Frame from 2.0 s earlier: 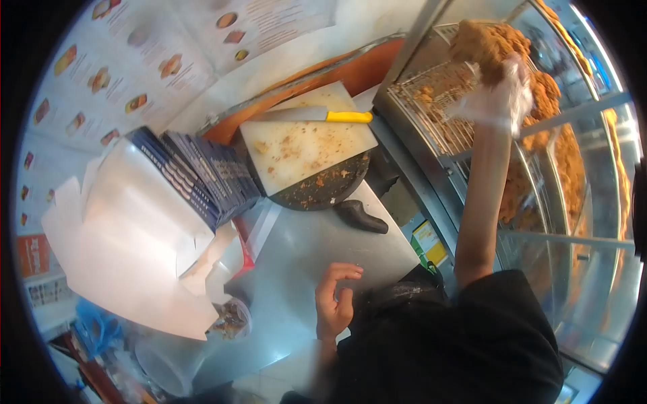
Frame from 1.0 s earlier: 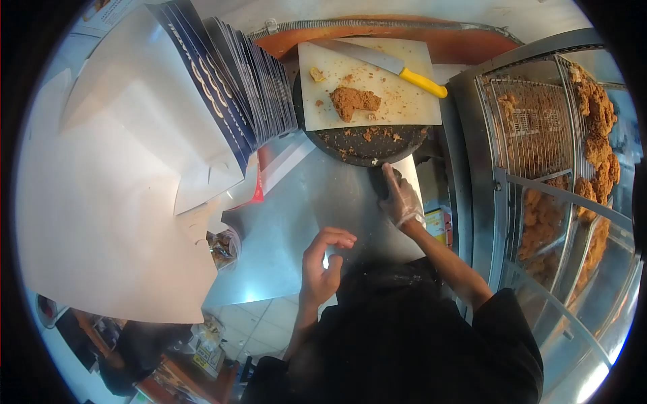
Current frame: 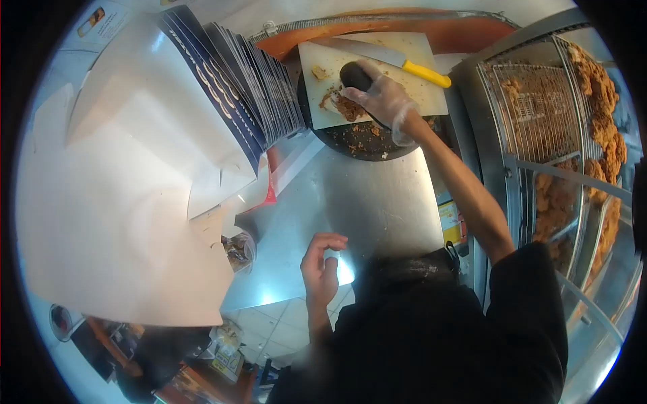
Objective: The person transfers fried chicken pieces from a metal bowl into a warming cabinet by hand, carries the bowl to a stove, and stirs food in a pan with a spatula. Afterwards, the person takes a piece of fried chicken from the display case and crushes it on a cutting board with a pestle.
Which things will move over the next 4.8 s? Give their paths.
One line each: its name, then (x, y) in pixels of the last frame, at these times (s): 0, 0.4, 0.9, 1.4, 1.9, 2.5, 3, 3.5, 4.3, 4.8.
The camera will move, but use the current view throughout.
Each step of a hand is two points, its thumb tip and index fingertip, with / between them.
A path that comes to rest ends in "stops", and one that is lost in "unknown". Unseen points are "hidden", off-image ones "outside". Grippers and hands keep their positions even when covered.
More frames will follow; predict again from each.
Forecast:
fried chicken piece: (347, 105) (347, 105) (347, 105) (356, 96) (349, 94) (410, 95) (492, 87) (600, 114) (596, 110) (596, 110)
black stone pestle: (360, 81) (390, 101) (367, 194) (371, 198) stops
clear plastic glove: (387, 103) (421, 134) (394, 205) (402, 111) (375, 108) (438, 121) (510, 128) (592, 126) (333, 77) (391, 75)
left hand: (331, 256)/(339, 240) (327, 262)/(335, 248) (327, 261)/(331, 244) (321, 252)/(322, 235) (323, 248)/(324, 231) (323, 256)/(325, 241) (330, 252)/(329, 244) (331, 254)/(335, 239) (306, 275)/(307, 260) (286, 316)/(283, 309)
right hand: (351, 92)/(363, 65) (382, 120)/(403, 86) (367, 202)/(372, 173) (374, 96)/(378, 81) (345, 98)/(359, 72) (421, 77)/(386, 85) (519, 83)/(485, 59) (597, 101)/(608, 123) (313, 71)/(327, 64) (376, 66)/(383, 65)

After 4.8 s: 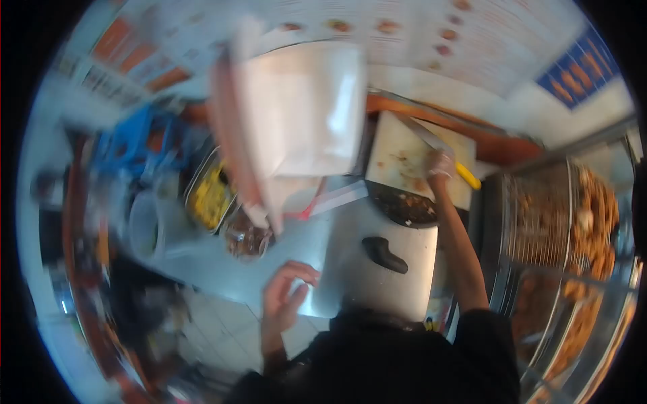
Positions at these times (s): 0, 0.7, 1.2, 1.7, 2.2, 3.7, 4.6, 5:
clear plastic glove: (439, 165) (445, 161) (445, 162) hidden hidden (395, 299) (339, 234) (338, 222)
right hand: (430, 154)/(436, 155) (438, 156)/(443, 153) (439, 162)/(444, 158) (387, 211)/(386, 200) (339, 287)/(333, 270) (394, 277)/(387, 264) (501, 388)/(505, 379) outside

